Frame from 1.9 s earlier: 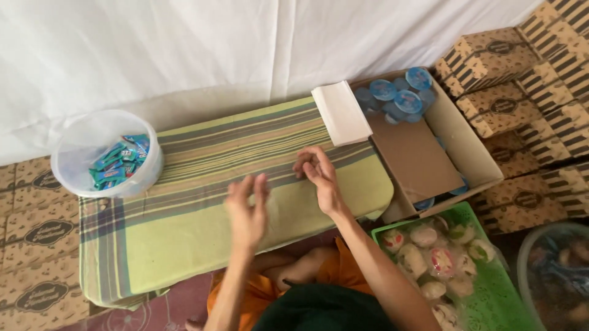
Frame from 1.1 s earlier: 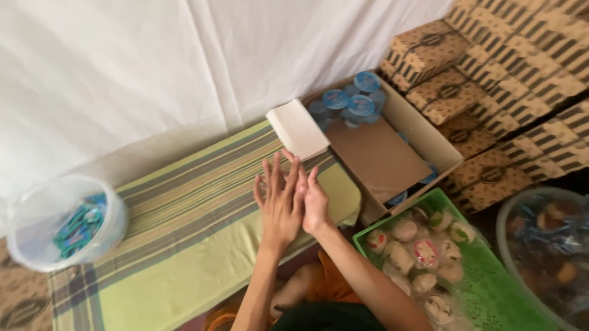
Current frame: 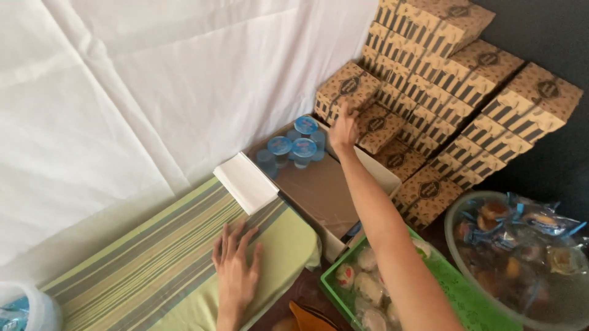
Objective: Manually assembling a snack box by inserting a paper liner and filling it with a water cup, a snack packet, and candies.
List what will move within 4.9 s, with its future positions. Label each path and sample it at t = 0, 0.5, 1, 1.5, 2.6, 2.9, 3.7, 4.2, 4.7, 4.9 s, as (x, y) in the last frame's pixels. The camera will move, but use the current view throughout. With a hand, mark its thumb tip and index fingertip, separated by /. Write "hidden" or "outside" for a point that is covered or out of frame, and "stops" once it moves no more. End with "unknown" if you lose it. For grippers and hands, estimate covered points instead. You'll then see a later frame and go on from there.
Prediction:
patterned cardboard snack box: (348, 91) (348, 97) (305, 161) (192, 259) (168, 267) (149, 266) (160, 261) (147, 281) (132, 260) (136, 258)
left hand: (261, 245)/(256, 230) (257, 247)/(254, 234) (159, 283)/(171, 285) (137, 295)/(137, 287) (102, 313)/(111, 283) outside/(104, 299) (181, 295)/(131, 277) (71, 315)/(82, 275) (67, 251)/(8, 247) (86, 253)/(41, 255)
right hand: (339, 125)/(345, 102) (351, 125)/(357, 116) (317, 192)/(323, 184) (173, 317)/(166, 307) (210, 251)/(228, 211) (207, 270)/(215, 208) (203, 274)/(205, 223) (202, 271)/(193, 237) (206, 273)/(203, 259) (207, 273)/(205, 260)

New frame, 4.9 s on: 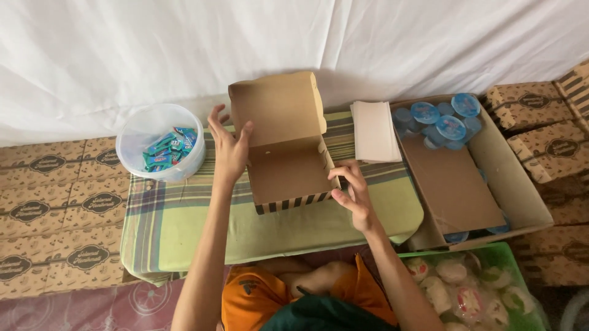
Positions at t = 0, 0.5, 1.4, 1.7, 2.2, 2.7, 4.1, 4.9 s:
left hand: (251, 122)/(224, 105) (251, 141)/(237, 124) (255, 173)/(250, 148) (262, 189)/(257, 163) (262, 180)/(246, 142) (265, 172)/(254, 141) (261, 170)/(251, 140) (260, 171)/(251, 140)
right hand: (330, 193)/(328, 182) (332, 191)/(330, 155) (332, 193)/(333, 153) (331, 198)/(339, 151) (335, 191)/(344, 147) (355, 169)/(356, 156) (383, 153)/(384, 156) (377, 155)/(383, 152)

